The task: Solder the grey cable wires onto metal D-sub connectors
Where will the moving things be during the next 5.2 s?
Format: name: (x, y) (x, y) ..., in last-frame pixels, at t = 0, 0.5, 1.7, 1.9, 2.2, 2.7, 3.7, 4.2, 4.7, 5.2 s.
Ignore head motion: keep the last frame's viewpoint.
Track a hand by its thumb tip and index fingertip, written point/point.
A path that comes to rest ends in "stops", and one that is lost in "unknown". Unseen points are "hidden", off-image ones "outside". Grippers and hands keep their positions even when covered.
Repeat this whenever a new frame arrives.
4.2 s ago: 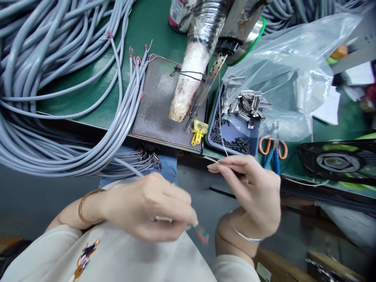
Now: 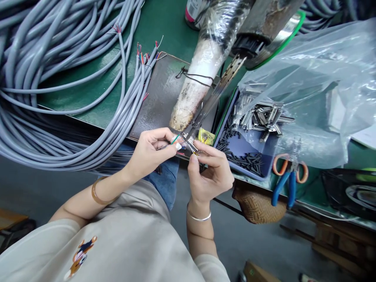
grey cable with coloured wires: (166, 146) (163, 150) (165, 149) (165, 148) (165, 149) (168, 155) (163, 150) stops
metal D-sub connector: (190, 144) (189, 146) (189, 143) (190, 142) (186, 145) (186, 156) (185, 144) (190, 141) (185, 143) (186, 142)
thin solder wire: hidden hidden hidden hidden (202, 129) (208, 137) hidden hidden hidden hidden
left hand: (185, 148)/(177, 149) (183, 150)/(174, 149) (183, 149)/(174, 150) (182, 147)/(176, 149) (183, 147)/(174, 149) (185, 162)/(174, 158) (181, 149)/(173, 150) (181, 144)/(177, 148) (183, 150)/(174, 149) (181, 145)/(176, 150)
right hand: (190, 153)/(192, 158) (188, 154)/(191, 158) (187, 151)/(190, 155) (185, 150)/(188, 152) (182, 154)/(185, 160) (197, 158)/(197, 154) (186, 156)/(188, 160) (187, 151)/(190, 155) stops

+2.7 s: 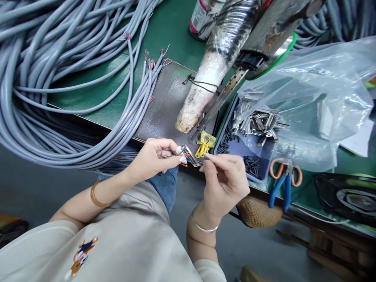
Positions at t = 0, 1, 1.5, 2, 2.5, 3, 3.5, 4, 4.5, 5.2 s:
grey cable with coloured wires: (173, 155) (168, 150) (170, 148) (169, 151) (170, 150) (170, 148) (168, 154) (167, 166) (166, 160) (168, 152)
metal D-sub connector: (190, 157) (189, 145) (194, 142) (190, 145) (191, 144) (192, 144) (188, 146) (184, 157) (186, 156) (190, 144)
thin solder wire: (211, 139) hidden hidden hidden hidden hidden hidden (204, 142) (218, 153) (208, 133)
left hand: (190, 162)/(179, 158) (186, 150)/(178, 150) (186, 145)/(182, 149) (187, 151)/(179, 150) (186, 146)/(181, 151) (186, 145)/(183, 149) (184, 155)/(181, 149) (179, 170)/(184, 167) (183, 161)/(172, 158) (184, 149)/(179, 150)
right hand: (201, 158)/(201, 155) (190, 157)/(192, 161) (191, 152)/(194, 156) (192, 155)/(194, 160) (190, 153)/(193, 157) (188, 152)/(191, 154) (190, 155)/(193, 160) (183, 163)/(183, 160) (227, 181)/(248, 180) (189, 157)/(191, 161)

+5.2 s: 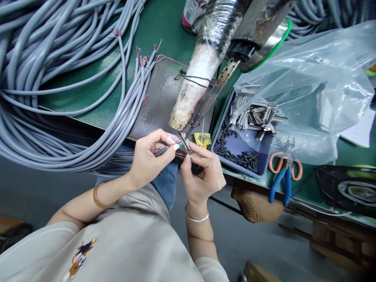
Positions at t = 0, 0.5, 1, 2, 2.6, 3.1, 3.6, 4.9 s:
grey cable with coloured wires: (163, 150) (164, 146) (163, 148) (163, 149) (159, 165) (158, 166) (152, 166) (160, 153)
metal D-sub connector: (185, 142) (187, 139) (185, 142) (186, 142) (180, 164) (176, 161) (180, 161) (180, 143)
thin solder wire: (203, 129) (203, 128) (203, 128) (201, 130) (199, 136) (196, 140) (214, 152) (199, 133)
left hand: (179, 148)/(173, 148) (178, 142)/(175, 146) (178, 144)/(174, 147) (180, 148)/(174, 149) (171, 163)/(170, 160) (172, 171)/(164, 162) (166, 170)/(167, 173) (178, 153)/(169, 151)
right hand: (185, 155)/(186, 159) (186, 148)/(188, 153) (184, 152)/(187, 158) (182, 154)/(186, 158) (188, 157)/(193, 163) (183, 163)/(187, 167) (219, 186)/(243, 187) (182, 155)/(184, 159)

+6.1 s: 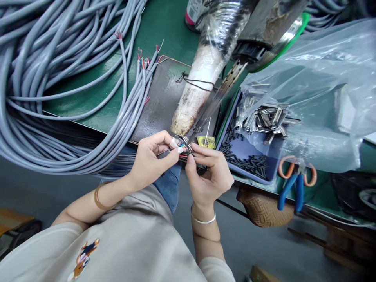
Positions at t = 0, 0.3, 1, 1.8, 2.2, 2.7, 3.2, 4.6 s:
grey cable with coloured wires: (165, 154) (166, 152) (165, 155) (154, 175) (157, 172) (163, 159) (164, 153) (163, 156)
metal D-sub connector: (187, 146) (187, 144) (186, 148) (184, 175) (181, 161) (180, 154) (187, 145) (185, 144)
thin solder wire: (208, 131) (207, 131) (198, 139) (195, 148) (206, 154) (205, 140) (210, 134) (209, 131)
left hand: (186, 151)/(175, 151) (183, 149)/(174, 152) (187, 154)/(173, 153) (172, 176)/(173, 181) (177, 178)/(171, 175) (178, 165)/(168, 161) (181, 153)/(172, 153) (181, 154)/(176, 155)
right hand: (188, 155)/(190, 161) (186, 152)/(189, 158) (187, 162)/(191, 166) (185, 169)/(191, 176) (177, 174)/(176, 175) (197, 170)/(201, 170) (188, 159)/(189, 165) (187, 157)/(188, 160)

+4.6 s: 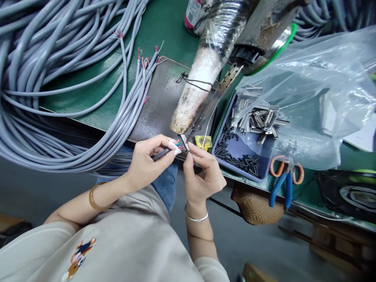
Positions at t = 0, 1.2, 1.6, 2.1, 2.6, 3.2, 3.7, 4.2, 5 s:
grey cable with coloured wires: (162, 154) (166, 159) (168, 170) (156, 173) (158, 170) (165, 194) (155, 167) (160, 164) (160, 169)
metal D-sub connector: (184, 143) (191, 155) (195, 163) (182, 167) (181, 159) (188, 208) (182, 163) (188, 156) (186, 160)
thin solder wire: (207, 130) (213, 127) (209, 140) (198, 162) (202, 148) (226, 117) (235, 114) (215, 136) (209, 138)
small black heat-shrink sleeve: hidden hidden hidden hidden hidden (233, 148) (251, 154) (192, 170) (177, 170)
left hand: (180, 151)/(175, 153) (176, 163)/(176, 158) (169, 170)/(173, 169) (163, 174)/(165, 178) (163, 172)/(169, 170) (177, 205)/(169, 206) (170, 170)/(163, 173) (175, 164)/(168, 169) (171, 169)/(168, 173)
right hand: (186, 155)/(187, 158) (190, 160)/(191, 164) (192, 166)/(195, 169) (169, 179)/(164, 177) (172, 171)/(170, 172) (229, 147)/(230, 147) (255, 149)/(255, 153) (196, 171)/(193, 171) (181, 168)/(179, 175)

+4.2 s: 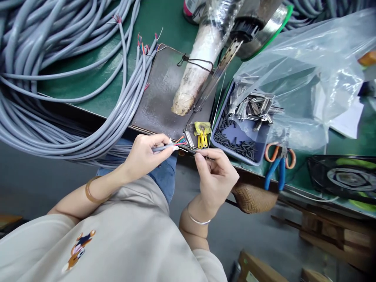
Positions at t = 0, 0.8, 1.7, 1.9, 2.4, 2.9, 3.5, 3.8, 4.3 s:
grey cable with coloured wires: (162, 148) (162, 153) (164, 153) (162, 157) (163, 157) (161, 147) (165, 137) (166, 132) (166, 130)
metal D-sub connector: (189, 139) (187, 143) (183, 145) (180, 144) (184, 145) (183, 140) (185, 129) (187, 125) (191, 122)
thin solder wire: (216, 118) (209, 120) (203, 120) (203, 120) (205, 127) (204, 127) (198, 118) (199, 117) hidden
small black heat-shrink sleeve: (193, 153) (179, 153) (179, 157) (177, 158) hidden hidden hidden hidden hidden
left hand: (177, 147)/(170, 153) (173, 153)/(170, 156) (171, 159)/(178, 159) (173, 158)/(176, 159) (174, 154)/(176, 159) (178, 147)/(173, 149) (178, 134)/(177, 137) (177, 128)/(179, 131) (181, 125)/(181, 128)
right hand: (197, 153)/(194, 153) (182, 151)/(181, 158) (180, 154)/(178, 162) (183, 154)/(180, 162) (186, 148)/(181, 142) (193, 156)/(189, 155) (187, 143)/(190, 148) (191, 137)/(195, 142) (190, 132)/(190, 133)

